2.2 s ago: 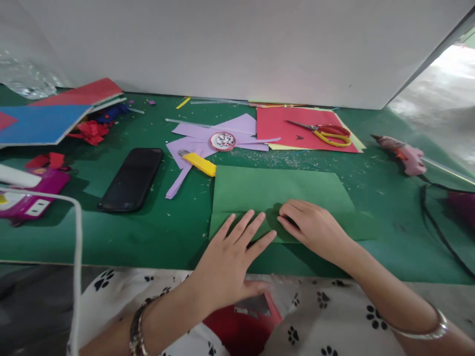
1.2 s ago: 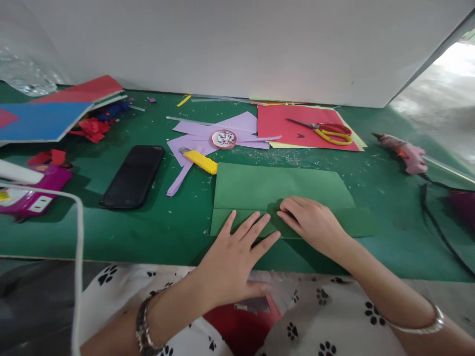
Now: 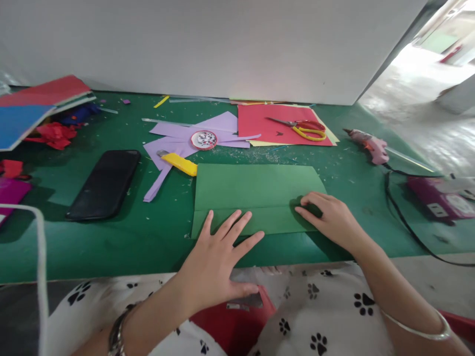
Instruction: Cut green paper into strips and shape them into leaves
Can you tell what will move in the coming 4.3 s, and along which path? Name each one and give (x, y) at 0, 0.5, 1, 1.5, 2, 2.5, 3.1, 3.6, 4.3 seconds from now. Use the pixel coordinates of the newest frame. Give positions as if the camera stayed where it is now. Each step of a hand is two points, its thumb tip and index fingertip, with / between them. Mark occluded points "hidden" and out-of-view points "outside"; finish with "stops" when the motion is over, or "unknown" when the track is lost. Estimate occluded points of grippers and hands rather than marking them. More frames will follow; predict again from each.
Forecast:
green paper sheet: (260, 198) (258, 200) (258, 200) (257, 200) (258, 199) (261, 199) (262, 200) (259, 199) (251, 180)
left hand: (264, 293)/(263, 235) (260, 290)/(265, 237) (257, 286)/(264, 236) (260, 289)/(263, 236) (276, 277)/(273, 224) (261, 293)/(266, 234) (245, 287)/(254, 233) (183, 292)/(196, 240) (222, 206)/(224, 205)
right hand: (297, 206)/(303, 211) (321, 205)/(325, 212) (330, 207)/(337, 218) (330, 207)/(337, 219) (330, 208)/(338, 217) (334, 205)/(335, 195) (292, 268)/(293, 225) (333, 248)/(325, 228) (282, 193)/(272, 199)

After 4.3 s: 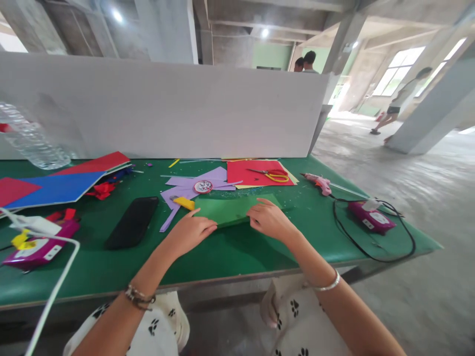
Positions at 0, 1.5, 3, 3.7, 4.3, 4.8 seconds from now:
green paper sheet: (235, 211) (227, 227) (236, 231) (230, 232) (226, 231) (223, 239)
left hand: (215, 226)/(217, 229) (235, 251)/(233, 228) (215, 240)/(213, 240) (208, 231)/(200, 242) (207, 228)/(198, 240) (235, 235)/(233, 242)
right hand: (254, 216)/(249, 222) (240, 232)/(236, 215) (236, 231)/(234, 235) (266, 222)/(266, 232) (254, 224)/(249, 224) (237, 235)/(241, 242)

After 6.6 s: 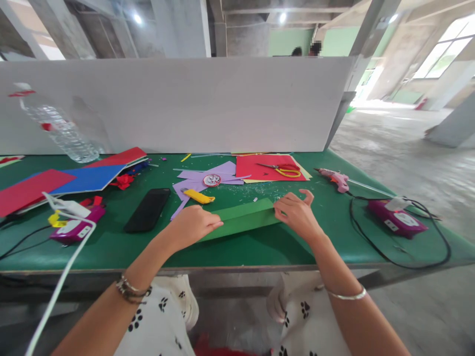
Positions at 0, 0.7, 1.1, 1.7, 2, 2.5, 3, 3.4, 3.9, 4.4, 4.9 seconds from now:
green paper sheet: (239, 219) (232, 217) (233, 227) (233, 221) (238, 216) (241, 186) (241, 196) (238, 209) (230, 225) (233, 233) (258, 220)
left hand: (221, 223)/(209, 232) (233, 254)/(238, 234) (208, 263)/(212, 241) (195, 250)/(194, 245) (187, 212)/(181, 202) (256, 234)/(263, 203) (220, 235)/(249, 232) (235, 222)/(246, 217) (234, 236)/(240, 240) (225, 228)/(238, 222) (197, 220)/(220, 218)
right hand: (280, 204)/(277, 214) (262, 227)/(252, 208) (275, 233)/(269, 220) (283, 203)/(282, 199) (286, 217)/(283, 204) (265, 211)/(267, 196) (276, 216)/(271, 203) (248, 226)/(253, 207) (250, 235)/(256, 200) (275, 222)/(260, 201) (272, 229)/(258, 228)

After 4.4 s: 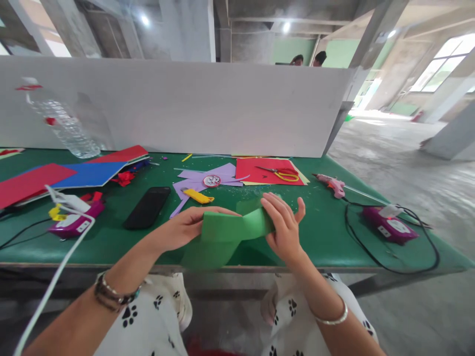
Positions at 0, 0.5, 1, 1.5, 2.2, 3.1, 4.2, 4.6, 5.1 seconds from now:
green paper sheet: (232, 231) (256, 221) (242, 220) (239, 219) (236, 218) (237, 215) (234, 217) (228, 215) (235, 216)
left hand: (225, 226)/(237, 221) (197, 218)/(219, 217) (204, 250)/(221, 245) (203, 233)/(199, 235) (254, 260)/(256, 235) (215, 272)/(222, 240) (219, 241)/(219, 227) (238, 225)/(235, 229) (184, 196)/(180, 202)
right hand: (272, 223)/(259, 202) (270, 230)/(256, 229) (272, 243)/(256, 237) (278, 226)/(277, 227) (281, 226)/(279, 222) (255, 232)/(247, 216) (256, 240)/(248, 230) (246, 222)/(248, 230) (266, 211)/(267, 217)

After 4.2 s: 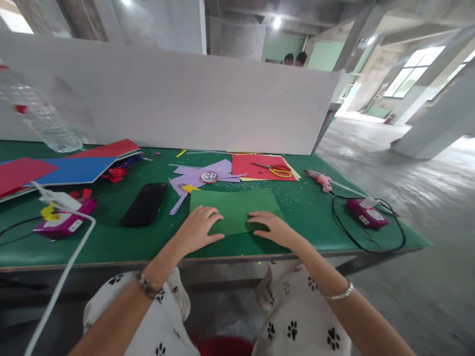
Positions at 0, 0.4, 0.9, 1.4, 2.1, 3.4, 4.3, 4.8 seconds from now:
green paper sheet: (235, 212) (229, 210) (239, 210) (235, 223) (236, 202) (237, 238) (254, 217) (252, 174)
left hand: (222, 234)/(221, 221) (240, 219)/(236, 223) (189, 192)/(184, 198) (236, 210)/(221, 215) (213, 208)/(206, 213) (240, 179)/(234, 185) (212, 180)/(205, 161) (220, 209)/(222, 190)
right hand: (256, 232)/(248, 223) (248, 216)/(249, 223) (269, 204)/(268, 210) (254, 207)/(248, 210) (295, 190)/(287, 196) (243, 193)/(257, 166) (261, 178)/(261, 179) (237, 201)/(231, 199)

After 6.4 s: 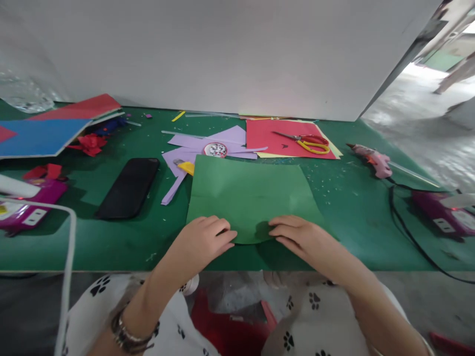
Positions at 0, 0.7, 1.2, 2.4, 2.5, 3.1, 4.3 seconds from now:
green paper sheet: (254, 200) (250, 192) stops
left hand: (232, 239)/(232, 239) (230, 233)/(218, 237) (222, 221)/(212, 229) (203, 223)/(195, 229) (201, 224)/(195, 229) (252, 266)/(252, 227) (257, 270)/(256, 226)
right hand: (278, 235)/(269, 243) (268, 220)/(268, 229) (262, 216)/(267, 223) (261, 212)/(268, 221) (260, 212)/(269, 221) (261, 214)/(268, 220) (289, 209)/(297, 219)

